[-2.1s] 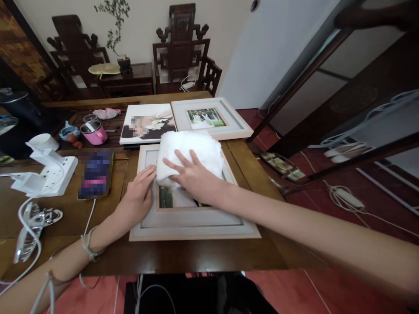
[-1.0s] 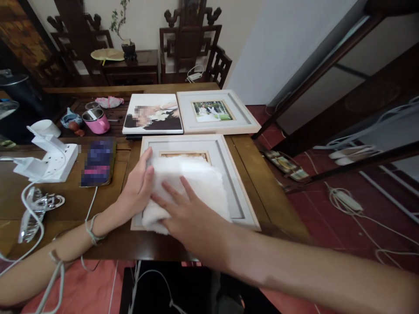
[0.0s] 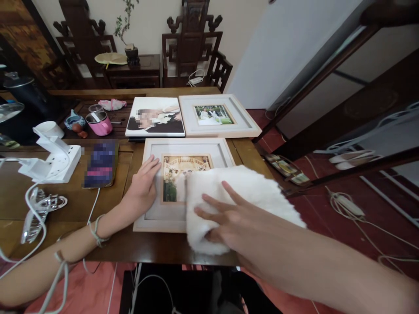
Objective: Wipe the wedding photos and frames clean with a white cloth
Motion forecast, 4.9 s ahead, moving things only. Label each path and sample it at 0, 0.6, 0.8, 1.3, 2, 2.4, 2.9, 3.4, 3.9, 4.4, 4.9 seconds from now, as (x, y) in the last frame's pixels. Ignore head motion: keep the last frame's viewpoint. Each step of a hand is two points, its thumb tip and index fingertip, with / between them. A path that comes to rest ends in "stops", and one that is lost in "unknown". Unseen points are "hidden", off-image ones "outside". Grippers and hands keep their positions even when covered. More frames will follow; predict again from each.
white fluffy cloth: (236, 206) (271, 207) (280, 190) (199, 134) (257, 148) (279, 197) (244, 168) (224, 149) (230, 212) (197, 146) (203, 205)
right hand: (225, 244)/(207, 247) (249, 237)/(238, 249) (276, 222)/(251, 231) (189, 152)/(177, 149) (246, 158)/(226, 163) (275, 221)/(241, 229) (232, 197)/(210, 187) (222, 169)/(196, 159) (213, 243)/(195, 237) (199, 168)/(177, 165) (203, 240)/(175, 229)

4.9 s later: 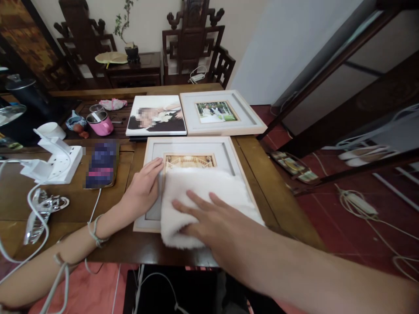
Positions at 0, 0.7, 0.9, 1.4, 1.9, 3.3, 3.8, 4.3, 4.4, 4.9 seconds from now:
white fluffy cloth: (206, 206) (189, 194) (197, 211) (176, 145) hidden (235, 214) (210, 148) (202, 146) (220, 113) (205, 210)
left hand: (157, 177)/(167, 164) (156, 169)/(161, 155) (160, 173)/(165, 161) (155, 180)/(170, 174) (153, 178)/(162, 165) stops
right hand: (206, 242)/(177, 231) (166, 241)/(155, 223) (189, 257)/(172, 247) (180, 164)/(159, 162) unknown

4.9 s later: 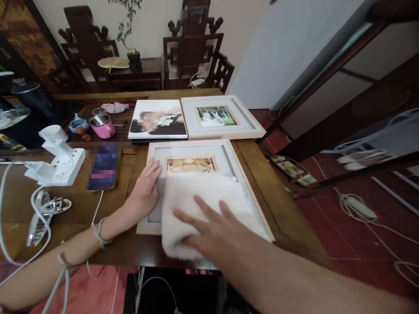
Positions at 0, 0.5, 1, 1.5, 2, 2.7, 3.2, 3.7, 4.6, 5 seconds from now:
white fluffy cloth: (207, 213) (202, 142) (208, 222) (234, 147) (190, 137) (263, 167) (255, 159) (270, 210) (270, 168) (230, 164)
right hand: (209, 247)/(179, 243) (204, 167)/(178, 157) (201, 261)/(176, 256) (234, 166)/(207, 166) (185, 159)/(168, 158) (265, 186)/(230, 190) (263, 174)/(224, 173) (271, 241)/(238, 242) (294, 169)/(249, 170) (236, 185)/(208, 183)

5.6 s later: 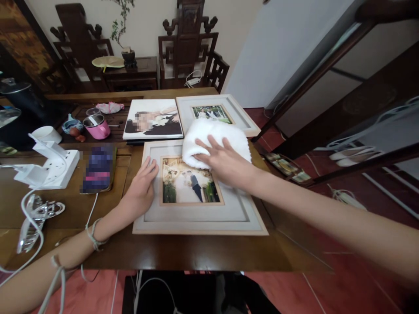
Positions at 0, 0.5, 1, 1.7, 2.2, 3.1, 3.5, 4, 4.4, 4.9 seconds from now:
white fluffy cloth: (216, 145) (221, 209) (209, 166) (188, 145) (183, 179) (230, 184) (179, 148) (194, 142) (249, 151) hidden
left hand: (150, 181)/(163, 166) (149, 180)/(163, 165) (149, 180)/(162, 164) (153, 173)/(158, 158) (155, 170)/(155, 155) (157, 177)/(163, 169) (158, 178)/(167, 180) (152, 181)/(166, 173) (151, 181)/(165, 175) (150, 181)/(164, 168)
right hand: (221, 165)/(191, 155) (226, 240)/(188, 235) (213, 186)/(180, 186) (187, 168)/(166, 163) (183, 208)/(161, 206) (267, 197)/(228, 206) (188, 166)/(162, 168) (192, 160)/(173, 162) (255, 169)/(222, 173) unknown

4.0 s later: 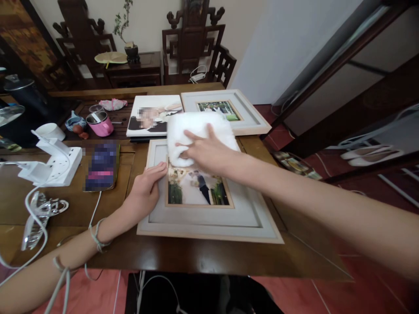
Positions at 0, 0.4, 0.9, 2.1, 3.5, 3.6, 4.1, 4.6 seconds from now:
white fluffy cloth: (201, 139) (261, 149) hidden (287, 188) (251, 152) (239, 144) (203, 203) (193, 135)
left hand: (157, 180)/(171, 171) (155, 179)/(169, 173) (154, 179)/(169, 166) stops
right hand: (199, 157)/(178, 159) (267, 168)/(230, 171) unknown

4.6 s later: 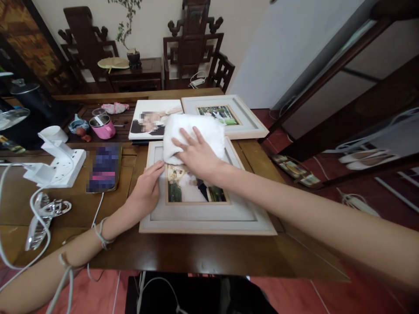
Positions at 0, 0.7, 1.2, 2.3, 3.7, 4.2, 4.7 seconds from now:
white fluffy cloth: (194, 140) (267, 210) (229, 145) (227, 209) (222, 152) (215, 199) (213, 172)
right hand: (184, 158)/(177, 157) (240, 237)/(222, 232) (224, 163)/(202, 155) (217, 233)/(194, 229) (225, 173)/(196, 166) (221, 232)/(184, 218) (214, 202)/(183, 189)

